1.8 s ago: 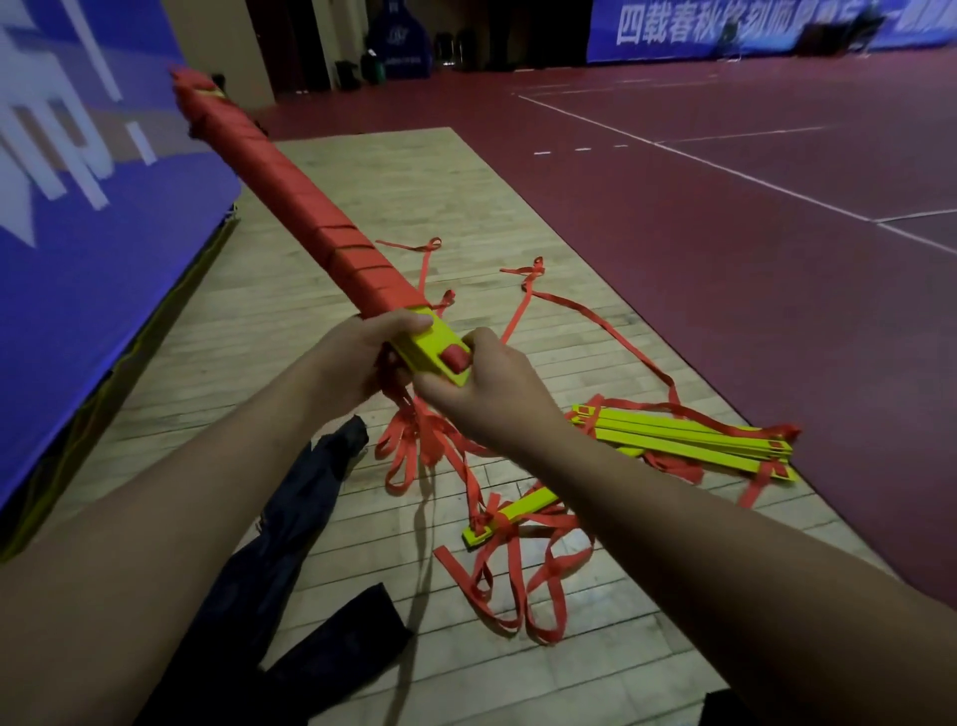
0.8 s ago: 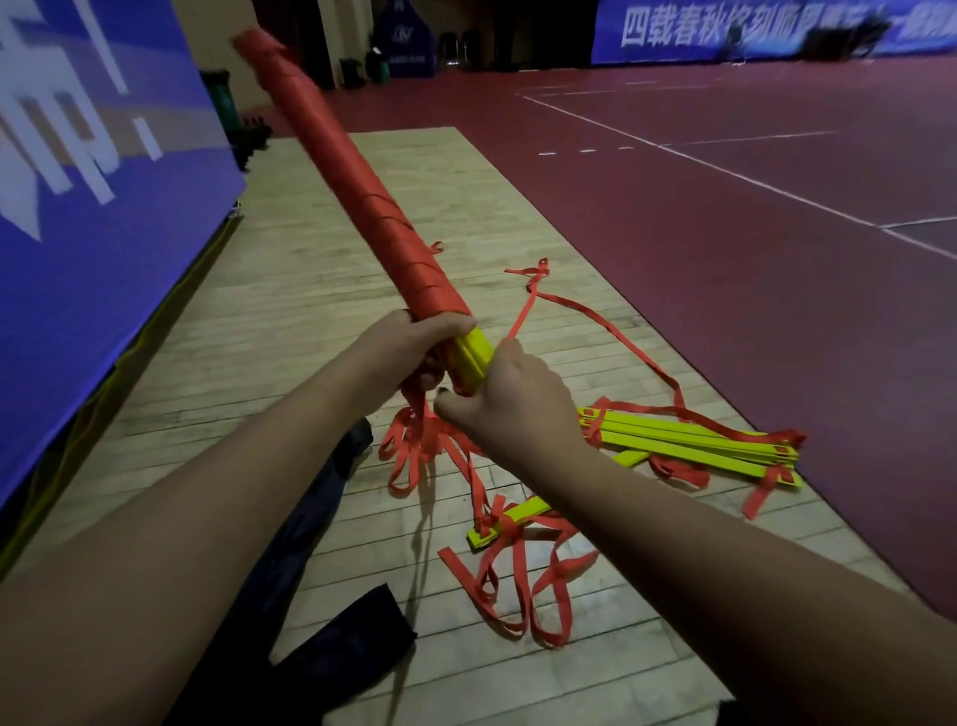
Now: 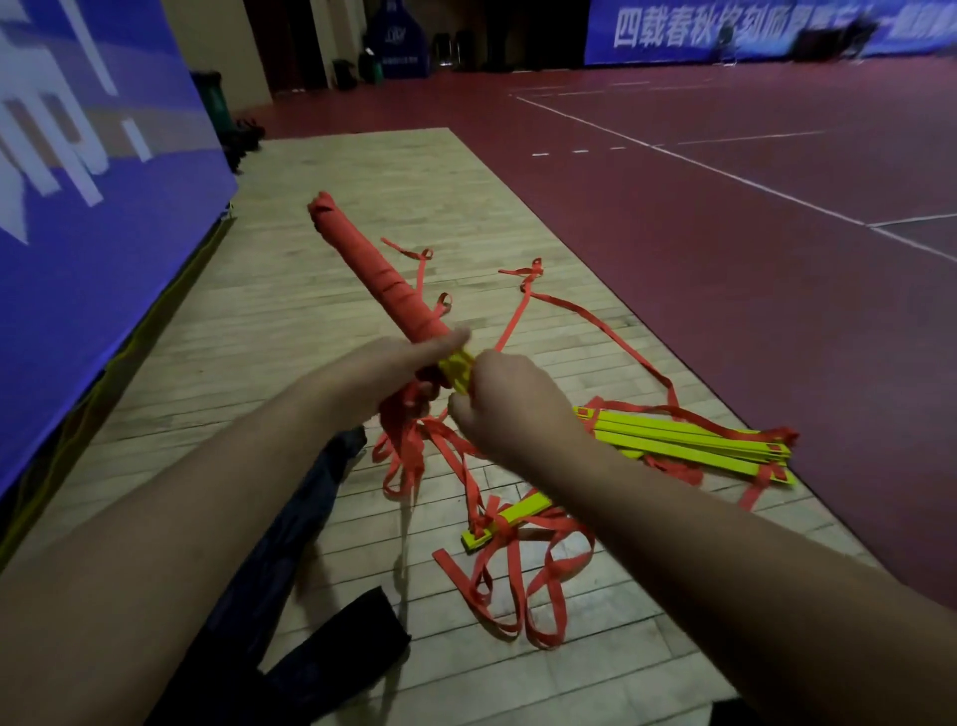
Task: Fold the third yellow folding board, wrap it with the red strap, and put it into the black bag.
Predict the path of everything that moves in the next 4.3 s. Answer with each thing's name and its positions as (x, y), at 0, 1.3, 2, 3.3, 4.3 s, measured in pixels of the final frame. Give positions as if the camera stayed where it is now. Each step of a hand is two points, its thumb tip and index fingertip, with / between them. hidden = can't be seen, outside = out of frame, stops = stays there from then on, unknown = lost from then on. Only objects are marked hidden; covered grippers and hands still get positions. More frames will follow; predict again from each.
yellow folding board bundle wrapped in red strap: (401, 302) (416, 267) (430, 261) (533, 336) (552, 351)
left hand: (473, 334)/(462, 376) (473, 345)/(469, 347) (488, 353)/(476, 357) (556, 446)/(552, 441) (545, 483)/(510, 512)
right hand: (456, 392)/(469, 385) (433, 380)/(419, 402) (423, 398)/(460, 371) (506, 301)/(492, 307) (517, 330)/(518, 336)

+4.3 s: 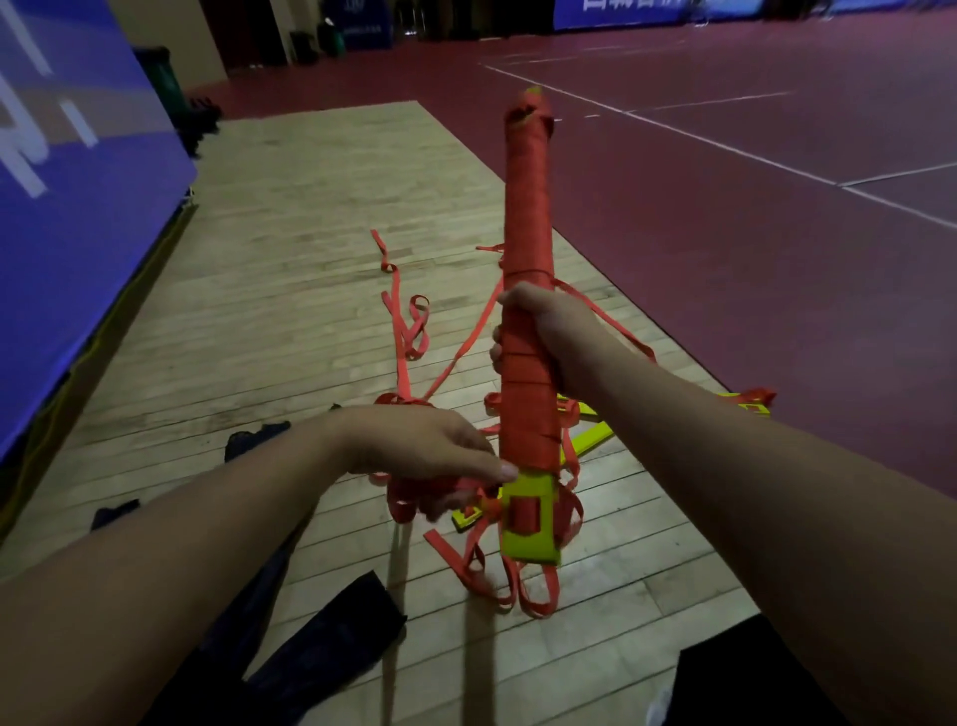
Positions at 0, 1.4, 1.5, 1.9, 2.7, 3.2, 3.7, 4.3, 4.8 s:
yellow folding board bundle wrapped in red strap: (528, 322) (522, 319) (522, 318) (534, 280) (545, 275) (546, 298) (532, 271) (522, 296) (510, 323)
left hand: (525, 458)/(492, 490) (542, 483)/(537, 474) (533, 483)/(521, 496) (556, 458)/(537, 424) (568, 479)/(545, 455) (521, 519)/(508, 521) (546, 462)/(516, 452) (526, 460)/(490, 487) (526, 495)/(539, 474)
right hand: (491, 302)/(493, 309) (490, 257)/(491, 287) (484, 274)/(492, 301) (522, 216)/(517, 237) (515, 241)/(520, 267) (514, 271)/(514, 277) (504, 243)/(511, 263) (482, 290)/(488, 295) (496, 220)/(446, 261)

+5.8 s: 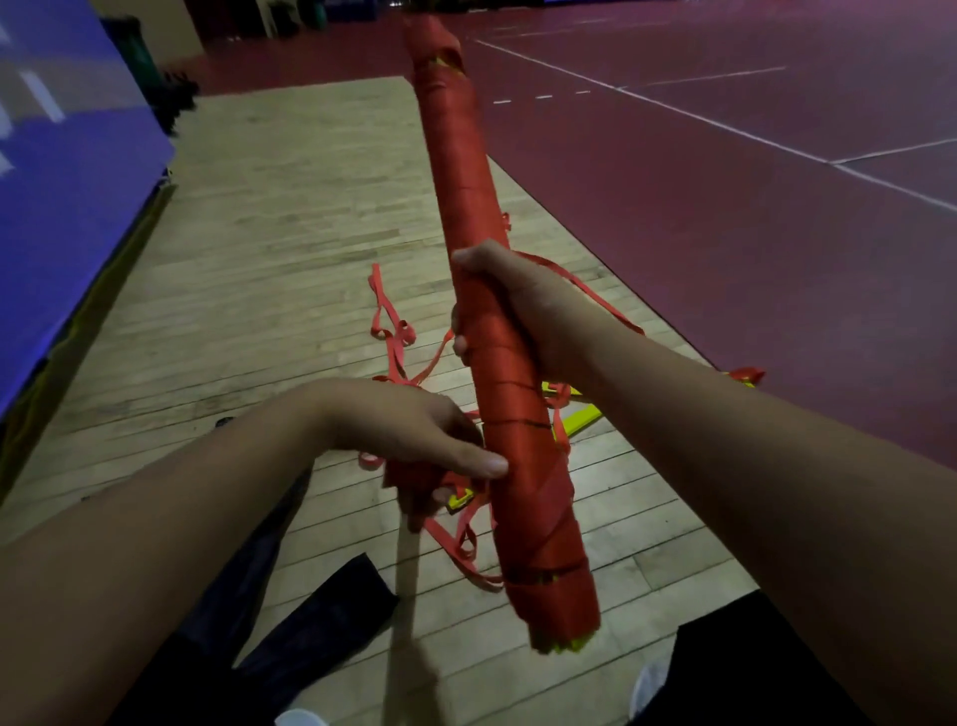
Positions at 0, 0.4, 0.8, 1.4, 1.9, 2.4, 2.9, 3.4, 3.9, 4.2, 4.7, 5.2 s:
yellow folding board bundle wrapped in red strap: (493, 329) (476, 313) (477, 330) (481, 343) (472, 353) (482, 368) (490, 385) (463, 377) (480, 410) (478, 377) (477, 394) (484, 383)
left hand: (512, 459)/(489, 476) (498, 409)/(492, 393) (514, 412)/(483, 464) (491, 443)/(450, 470) (467, 421)/(492, 401) (510, 411)/(473, 419) (488, 421)/(486, 425) (488, 411)/(487, 381) (514, 413)/(463, 438) (508, 425)/(484, 407) (485, 411)/(460, 429) (502, 409)/(498, 419)
right hand: (449, 262)/(451, 295) (459, 226)/(454, 252) (421, 275)/(447, 309) (426, 274)/(437, 300) (462, 210)/(442, 249) (448, 254)/(464, 295) (428, 262)/(439, 281) (463, 218)/(448, 252) (441, 290)/(462, 308) (446, 236)/(442, 265) (425, 283)/(451, 305) (428, 247)/(427, 271)

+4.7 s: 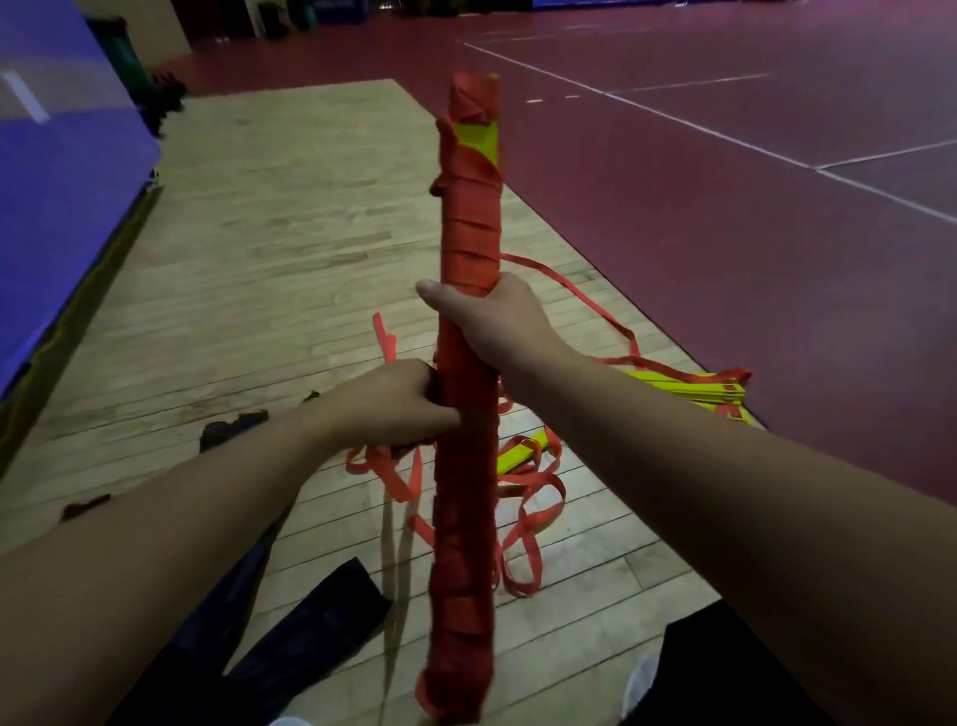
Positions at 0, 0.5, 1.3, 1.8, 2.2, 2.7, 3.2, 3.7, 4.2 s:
yellow folding board bundle wrapped in red strap: (468, 397) (474, 386) (472, 355) (489, 374) (472, 364) (468, 356) (484, 385) (474, 386) (428, 355)
left hand: (475, 414)/(451, 432) (492, 411)/(489, 421) (508, 399)/(471, 410) (518, 416)/(511, 389) (491, 414)/(498, 382) (511, 390)/(485, 383) (486, 403)/(476, 408) (501, 430)/(494, 419) (465, 357)/(453, 345)
right hand: (415, 286)/(442, 308) (418, 251)/(417, 275) (435, 240)/(459, 246) (417, 212)/(431, 243) (439, 201)/(416, 228) (423, 205)/(458, 234) (414, 237)/(434, 249) (396, 275)/(409, 256) (409, 271)/(410, 278)

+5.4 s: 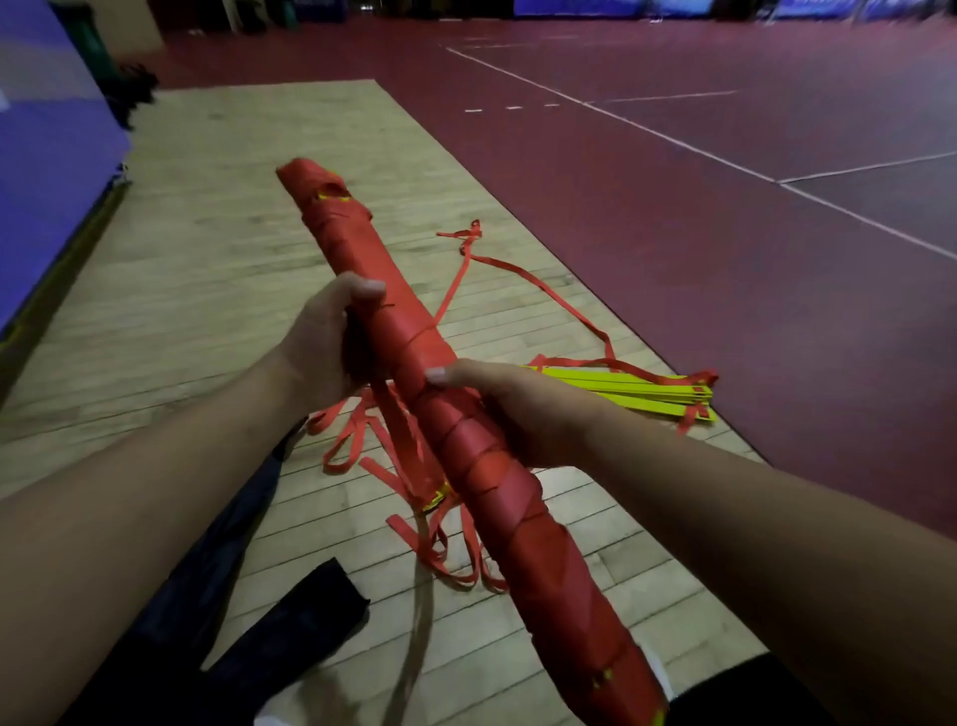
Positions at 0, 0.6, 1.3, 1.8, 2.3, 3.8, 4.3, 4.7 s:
yellow folding board bundle wrapped in red strap: (449, 416) (436, 413) (451, 416) (465, 431) (436, 419) (435, 399) (448, 379) (414, 383)
left hand: (392, 287)/(414, 304) (393, 301)/(392, 340) (390, 295)/(391, 329) (372, 302)/(380, 367) (357, 258)/(384, 292) (383, 296)/(391, 325) (392, 311)/(400, 354) (381, 302)/(396, 326)
right hand: (426, 385)/(416, 413) (399, 366)/(423, 383) (413, 370)/(434, 392) (404, 386)/(420, 411) (396, 342)/(381, 392) (421, 355)/(424, 364) (404, 380)/(429, 386) (411, 343)/(427, 360)

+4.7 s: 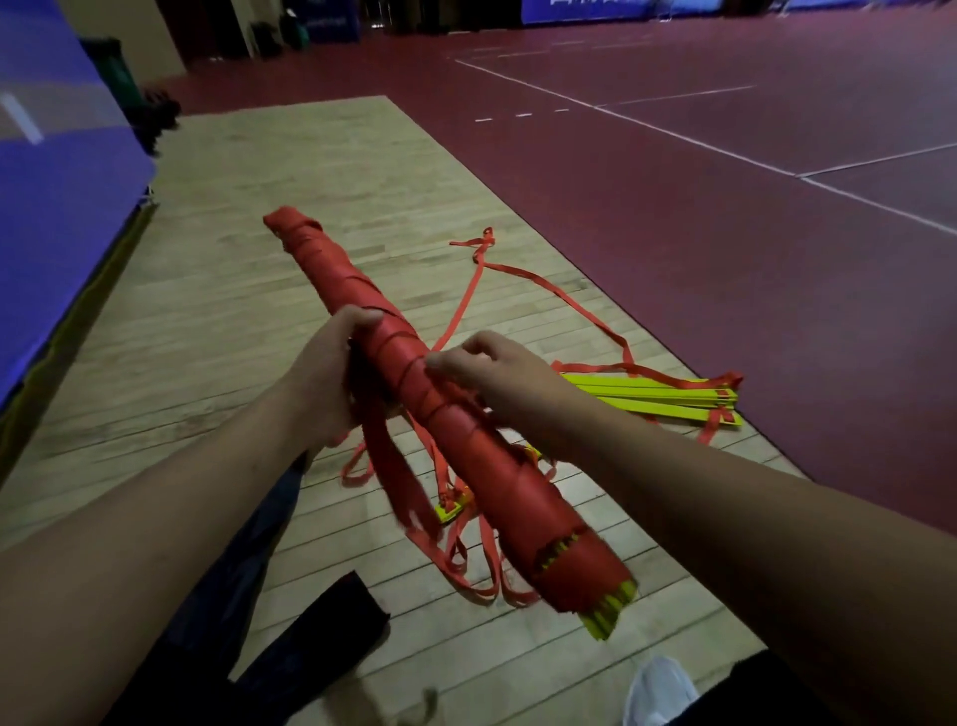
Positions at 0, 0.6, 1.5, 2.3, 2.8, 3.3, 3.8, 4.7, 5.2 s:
yellow folding board bundle wrapped in red strap: (426, 397) (444, 374) (419, 349) (412, 356) (431, 354) (436, 365) (384, 370) (329, 491) (318, 532)
left hand: (391, 316)/(407, 340) (411, 317)/(421, 364) (419, 302)/(425, 355) (412, 313)/(419, 357) (392, 357)/(401, 357) (394, 373)/(409, 367) (379, 346)/(400, 365) (223, 502)/(208, 519) (240, 572)/(218, 564)
right hand: (422, 358)/(438, 374) (431, 417)/(459, 397) (428, 406)/(452, 369) (405, 412)/(448, 378) (411, 383)/(408, 392) (429, 409)/(440, 401) (385, 335)/(420, 366) (287, 469)/(306, 485) (282, 513)/(302, 527)

